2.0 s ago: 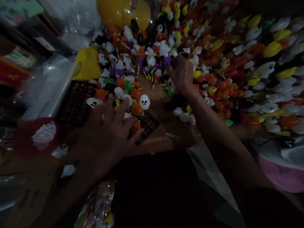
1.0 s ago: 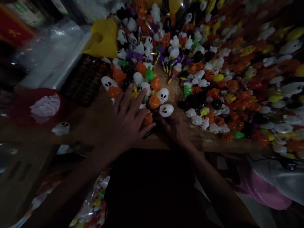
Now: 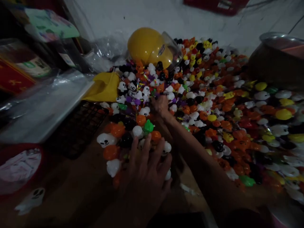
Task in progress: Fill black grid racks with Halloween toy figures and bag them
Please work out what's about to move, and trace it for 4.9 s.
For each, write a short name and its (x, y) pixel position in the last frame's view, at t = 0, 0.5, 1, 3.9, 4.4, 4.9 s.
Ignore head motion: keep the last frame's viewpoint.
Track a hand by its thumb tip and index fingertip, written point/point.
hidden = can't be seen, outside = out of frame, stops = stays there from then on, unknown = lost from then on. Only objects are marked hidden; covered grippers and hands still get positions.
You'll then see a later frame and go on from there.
orange pumpkin toy with purple collar: (161, 89) (173, 130) (180, 153) (168, 161) stops
white ghost toy with orange collar: hidden hidden hidden (169, 185) (149, 187) (146, 188)
black toy with white collar: hidden hidden hidden hidden (79, 197) (95, 184)
orange pumpkin toy with white collar: hidden hidden hidden hidden (27, 195) (67, 179)
left hand: (169, 170)/(170, 152) (166, 170)/(171, 146) (162, 170)/(166, 147) unknown
right hand: (151, 96)/(153, 101) (172, 135)/(176, 138) (164, 159)/(159, 159) (162, 198)/(160, 192) (136, 190)/(140, 184) unknown

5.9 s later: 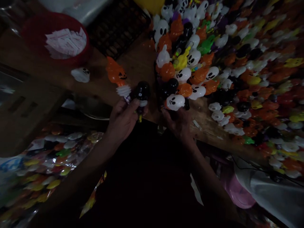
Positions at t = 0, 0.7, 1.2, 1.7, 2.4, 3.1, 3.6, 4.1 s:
black toy with white collar: (143, 91) (132, 97) (160, 119) (204, 119) (190, 108) (182, 108) stops
orange pumpkin toy with white collar: (116, 72) (105, 88) (113, 108) (138, 96) (143, 74) (144, 75) (175, 125) (209, 115)
left hand: (144, 100)/(136, 105) (137, 105)/(136, 104) (143, 125)/(144, 113) (169, 115)/(167, 110) (180, 108)/(180, 104) (177, 108)/(179, 103) (163, 137)/(172, 128) (180, 136)/(198, 123)
right hand: (163, 111)/(165, 111) (165, 119)/(165, 115) (158, 137)/(151, 138) (187, 131)/(179, 133) (178, 112)/(173, 109) (174, 116)/(173, 116) (171, 147)/(170, 139) (201, 133)/(189, 130)

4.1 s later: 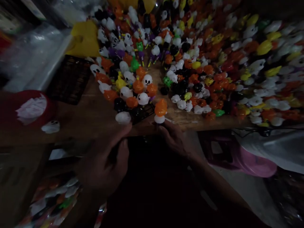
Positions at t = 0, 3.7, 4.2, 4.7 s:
orange pumpkin toy with white collar: (161, 108) (148, 107) stops
green toy with purple collar: hidden (158, 95) (173, 94) (165, 99)
right hand: (159, 126)/(153, 127) (155, 107)/(152, 106) (159, 105)/(158, 108) (160, 107)/(161, 113)

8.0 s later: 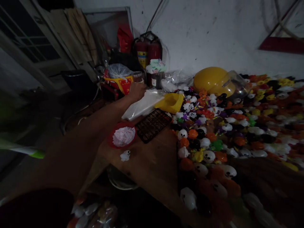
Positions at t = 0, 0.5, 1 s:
clear plastic bag: (143, 103) (155, 107) (169, 92)
left hand: (148, 93)/(145, 90) (172, 121)/(171, 115) (163, 102)/(166, 100)

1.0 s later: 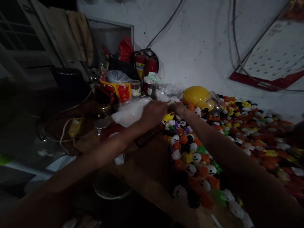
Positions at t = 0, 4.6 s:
clear plastic bag: (166, 101) (189, 131)
left hand: (161, 109)/(163, 108) (173, 128)/(169, 133)
right hand: (167, 99)/(167, 101) (203, 140)/(200, 147)

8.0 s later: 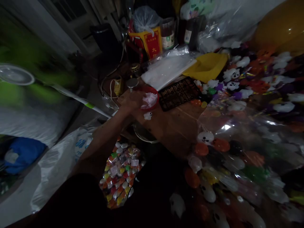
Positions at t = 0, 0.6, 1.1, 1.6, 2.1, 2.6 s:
white ghost toy with purple collar: hidden hidden (212, 221) outside stops
white ghost toy with orange collar: hidden hidden (172, 208) outside stops
black toy with white collar: hidden hidden (186, 224) outside stops
black grid rack with toys: hidden hidden (208, 185) (232, 206) stops
clear plastic bag: hidden hidden (228, 144) (258, 157) (266, 162) (276, 168)
small white paper label: hidden (137, 92) (229, 217) (235, 202) (237, 210) (225, 199)
left hand: (144, 102)/(145, 97) (138, 88)/(139, 85) (217, 190)/(227, 188) (230, 187)/(247, 184) (236, 186)/(244, 179) (228, 173)/(226, 176)

